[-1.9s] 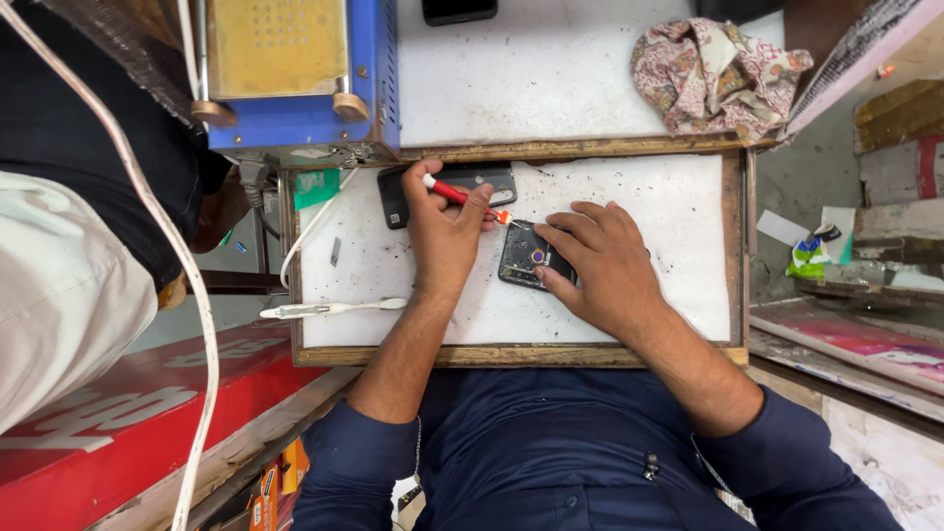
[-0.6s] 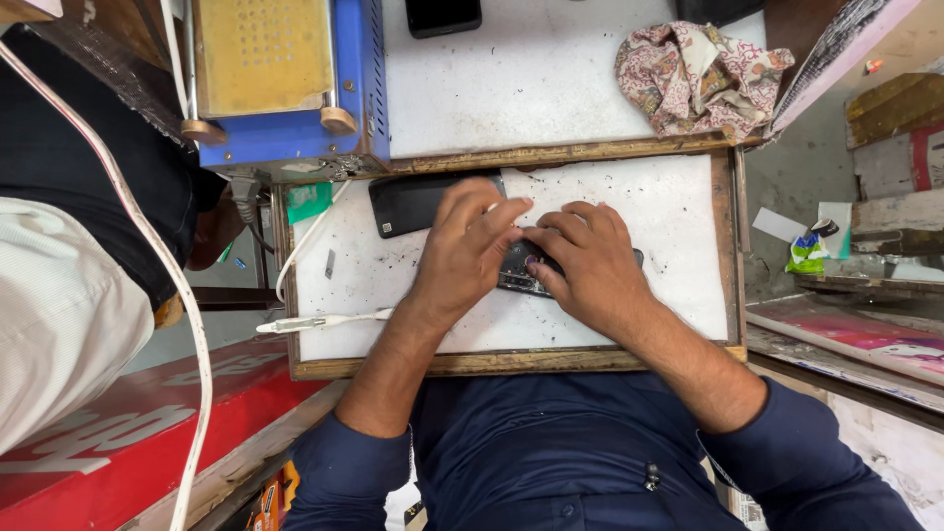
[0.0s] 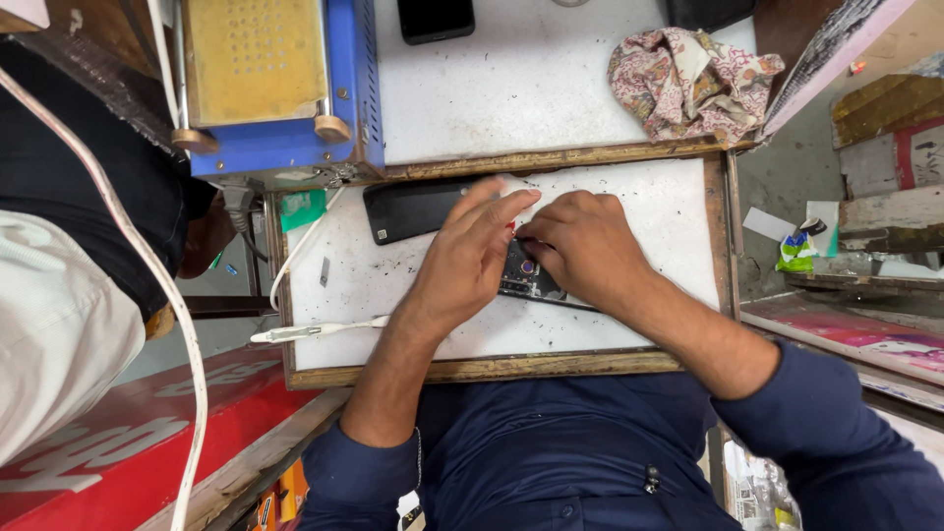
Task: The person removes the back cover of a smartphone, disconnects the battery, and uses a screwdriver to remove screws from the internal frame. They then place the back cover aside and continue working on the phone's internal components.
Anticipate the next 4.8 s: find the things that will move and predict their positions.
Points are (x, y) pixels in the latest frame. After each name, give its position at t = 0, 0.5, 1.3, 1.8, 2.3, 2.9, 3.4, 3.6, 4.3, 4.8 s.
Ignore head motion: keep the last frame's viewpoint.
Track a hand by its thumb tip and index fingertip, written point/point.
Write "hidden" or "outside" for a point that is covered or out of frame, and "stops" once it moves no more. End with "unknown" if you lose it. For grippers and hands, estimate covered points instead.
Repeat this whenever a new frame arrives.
red precision screwdriver: (509, 226) (504, 223) (480, 223) (465, 223) (349, 284) (364, 273) (456, 263) (441, 264) (492, 272) (506, 273)
black smartphone with exposed internals: (563, 276) (563, 276) (563, 276) (561, 275) (578, 249) (563, 246) stops
left hand: (513, 231)/(529, 191) (512, 233)/(521, 191) (516, 229)/(536, 192) (477, 229)/(451, 183) (364, 288)/(310, 257) (376, 272)/(323, 242) (467, 261)/(422, 214) (452, 260)/(405, 216) (507, 270)/(464, 227) (519, 273)/(477, 227)
right hand: (534, 252)/(530, 236) (527, 244)/(527, 227) (683, 222)/(680, 218) (583, 309)/(584, 252) (612, 258)/(596, 248) (611, 290)/(608, 235) (523, 303)/(518, 274) (503, 293)/(501, 280) (617, 243)/(615, 230) (609, 248)/(602, 238)

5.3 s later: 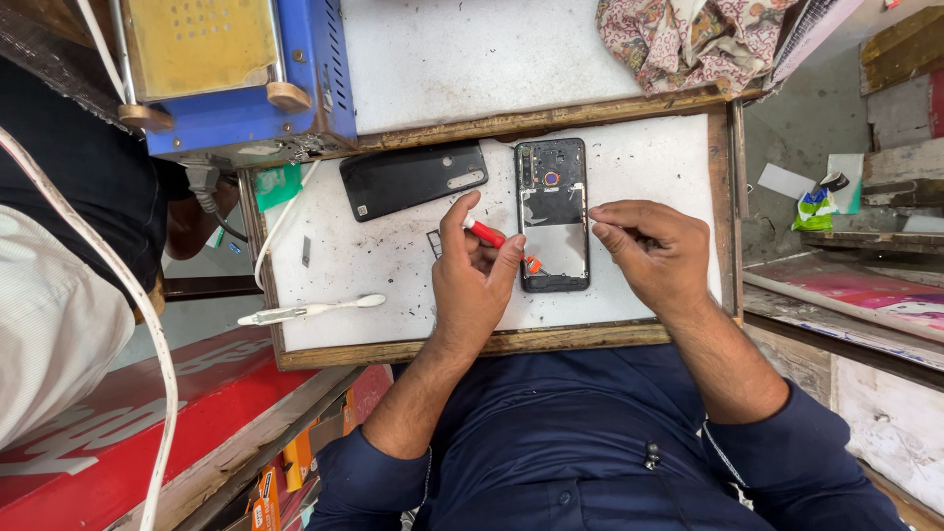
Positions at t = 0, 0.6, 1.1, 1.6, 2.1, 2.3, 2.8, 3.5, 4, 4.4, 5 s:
red precision screwdriver: (501, 243) (555, 273) (538, 265) (522, 256) (525, 258) (532, 262) (539, 265) (550, 270) (552, 271) (553, 272) (549, 249)
left hand: (520, 242)/(476, 196) (554, 287)/(599, 271) (562, 280)/(596, 251) (536, 260)/(520, 217) (544, 264)/(524, 225) (550, 268)/(538, 234) (563, 290)/(601, 264) (567, 289)/(601, 263) (568, 283)/(601, 261) (565, 289)/(599, 275) (561, 280)/(599, 253)
right hand: (597, 227)/(596, 215) (594, 228)/(595, 218) (590, 233)/(591, 223) (579, 243)/(591, 236) (578, 242)/(589, 236) (577, 243)/(589, 237) (588, 229)/(584, 219) (577, 247)/(591, 241) (584, 240)/(582, 227) (577, 246)/(591, 238) (577, 242)/(586, 234)

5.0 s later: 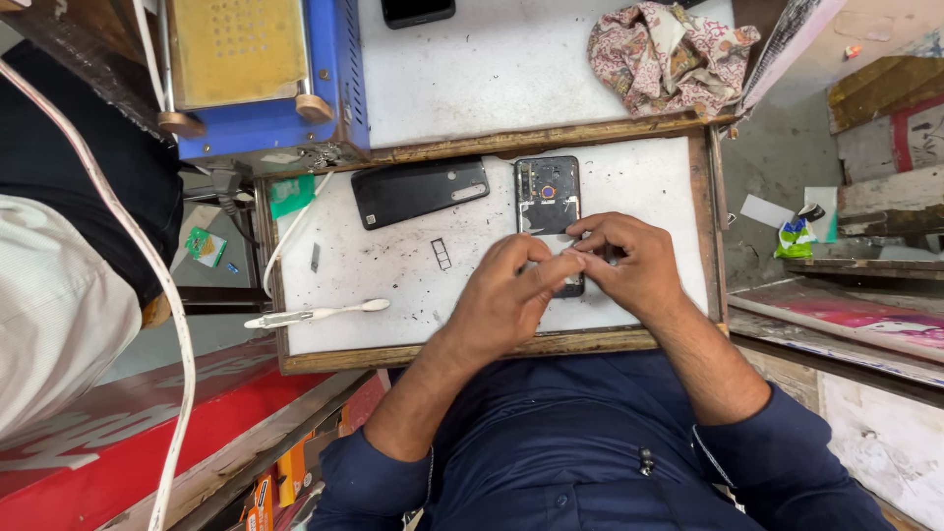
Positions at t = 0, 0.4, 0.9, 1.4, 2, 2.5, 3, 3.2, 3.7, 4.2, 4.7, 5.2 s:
red precision screwdriver: (545, 257) (542, 240) (547, 243) (569, 255) (484, 242) (511, 224) (508, 221) (506, 222) (506, 221) hidden hidden hidden
black smartphone with exposed internals: (549, 226) (549, 226) (549, 226) (549, 226) (545, 210) (543, 202) stops
left hand: (556, 288)/(592, 260) (561, 251)/(536, 204) (565, 251)/(540, 209) (581, 257)/(568, 222) (507, 244)/(453, 200) (537, 226)/(491, 179) (531, 220)/(486, 180) (528, 222)/(484, 180) (527, 223)/(484, 181) (557, 255)/(576, 228) (554, 264)/(593, 233) (567, 261)/(596, 224)
right hand: (571, 256)/(579, 248) (571, 257)/(583, 251) (574, 262)/(584, 258) (579, 260)/(585, 250) (558, 288)/(553, 253) (598, 253)/(585, 238) (627, 243)/(616, 246) (625, 242)/(616, 247) (625, 242)/(615, 248) (623, 240)/(612, 246) (634, 232)/(621, 232) (633, 262)/(629, 245)

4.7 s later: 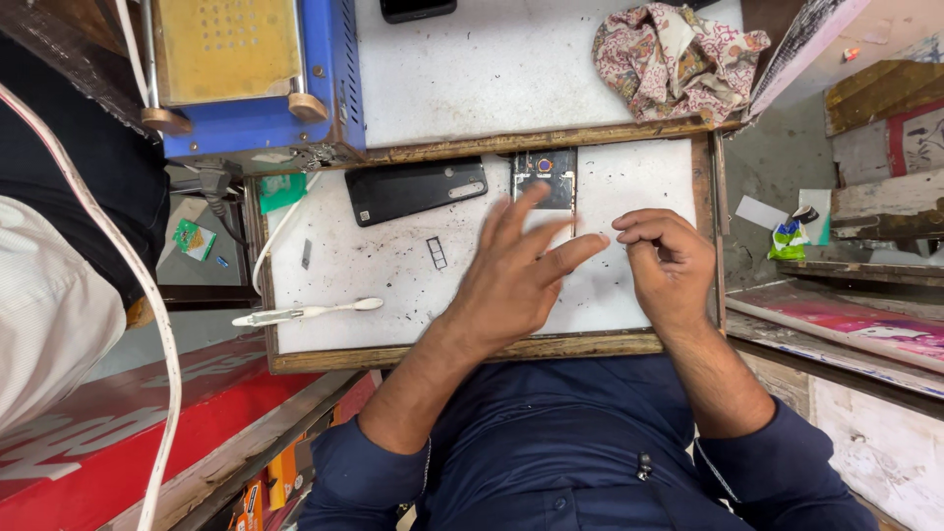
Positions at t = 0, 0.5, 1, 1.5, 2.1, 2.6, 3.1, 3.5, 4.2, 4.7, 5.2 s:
red precision screwdriver: hidden hidden hidden (555, 255) (357, 255) (368, 256) (457, 246) (483, 249) (503, 267) (506, 268) (512, 271)
left hand: (552, 268)/(594, 239) (566, 266)/(597, 230) (572, 266)/(606, 239) (574, 264)/(611, 249) (380, 249)/(317, 233) (386, 249)/(339, 228) (471, 252)/(413, 211) (500, 255)/(446, 210) (523, 273)/(474, 236) (528, 274)/(478, 237) (537, 277)/(490, 246)
right hand: (634, 236)/(621, 237) (633, 267)/(629, 250) (596, 240)/(578, 214) (582, 250)/(572, 228) (565, 254)/(558, 230) (573, 246)/(564, 231) (551, 271)/(552, 251) (551, 275)/(552, 261) (550, 277)/(554, 265) stops

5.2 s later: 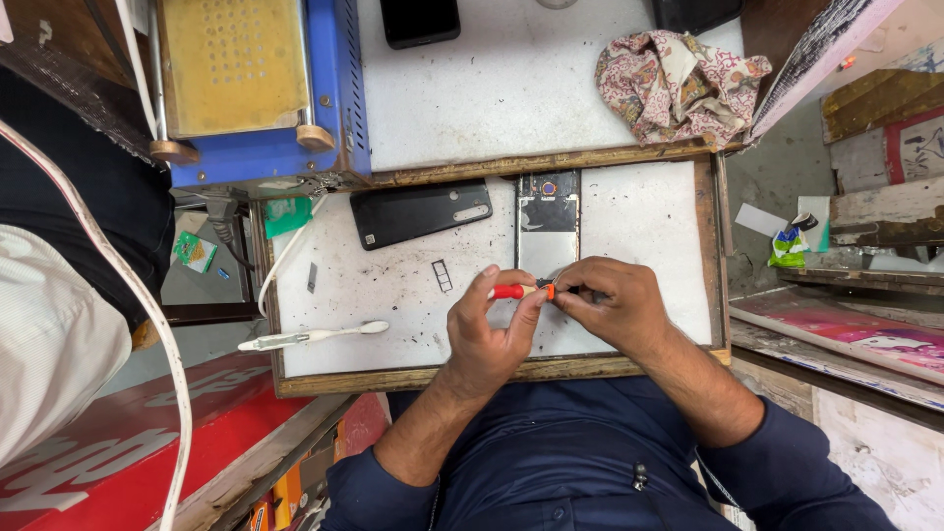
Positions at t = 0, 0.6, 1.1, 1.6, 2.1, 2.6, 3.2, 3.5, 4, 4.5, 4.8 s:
red precision screwdriver: (518, 292) (540, 297) (490, 283) (491, 280) (472, 268) (474, 268) (473, 271) (461, 261) (464, 261) (517, 281) hidden
left hand: (541, 297)/(495, 269) (555, 301)/(530, 292) (514, 279)/(481, 261) (513, 279)/(482, 260) (481, 274)/(442, 235) (481, 273)/(448, 236) (485, 273)/(445, 238) (481, 262)/(430, 226) (484, 261)/(433, 225) (520, 290)/(549, 277) (529, 288)/(559, 263)
right hand: (555, 297)/(561, 286) (550, 296)/(557, 283) (591, 254)/(590, 241) (613, 247)/(609, 236) (608, 251)/(605, 242) (606, 250)/(603, 242) (604, 250)/(600, 243) stops

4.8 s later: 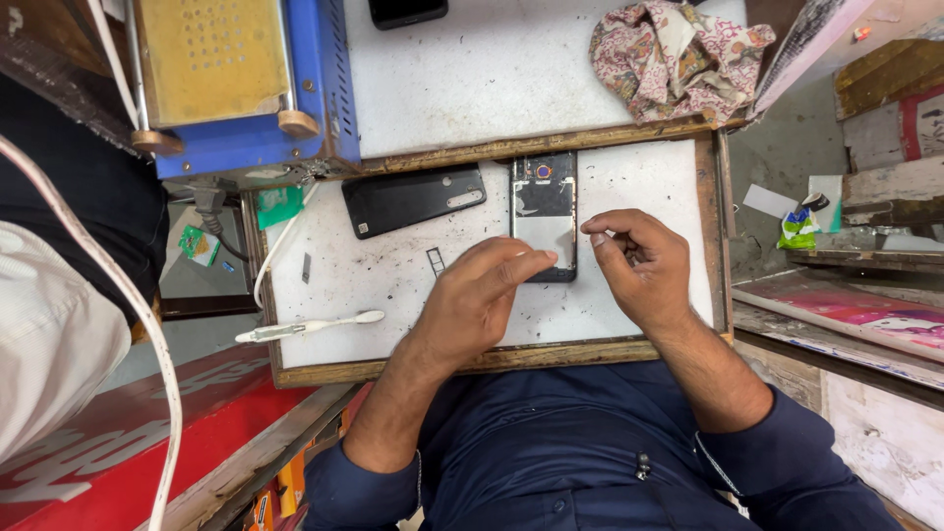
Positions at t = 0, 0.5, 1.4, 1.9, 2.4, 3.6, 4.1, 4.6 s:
red precision screwdriver: hidden hidden (333, 263) (346, 263) (522, 241) (540, 251) hidden hidden
left hand: (526, 274)/(555, 248) (527, 272)/(550, 248) (352, 264)/(286, 239) (367, 261)/(299, 232) (533, 248)/(488, 196) (557, 259)/(528, 218) (580, 277)/(626, 253) (592, 269)/(632, 236)
right hand: (599, 237)/(593, 228) (600, 236)/(594, 227) (598, 235)/(593, 225) (600, 235)/(594, 226) (604, 230)/(598, 219) (604, 233)/(597, 224) (623, 221)/(616, 212) (624, 218)/(618, 209)

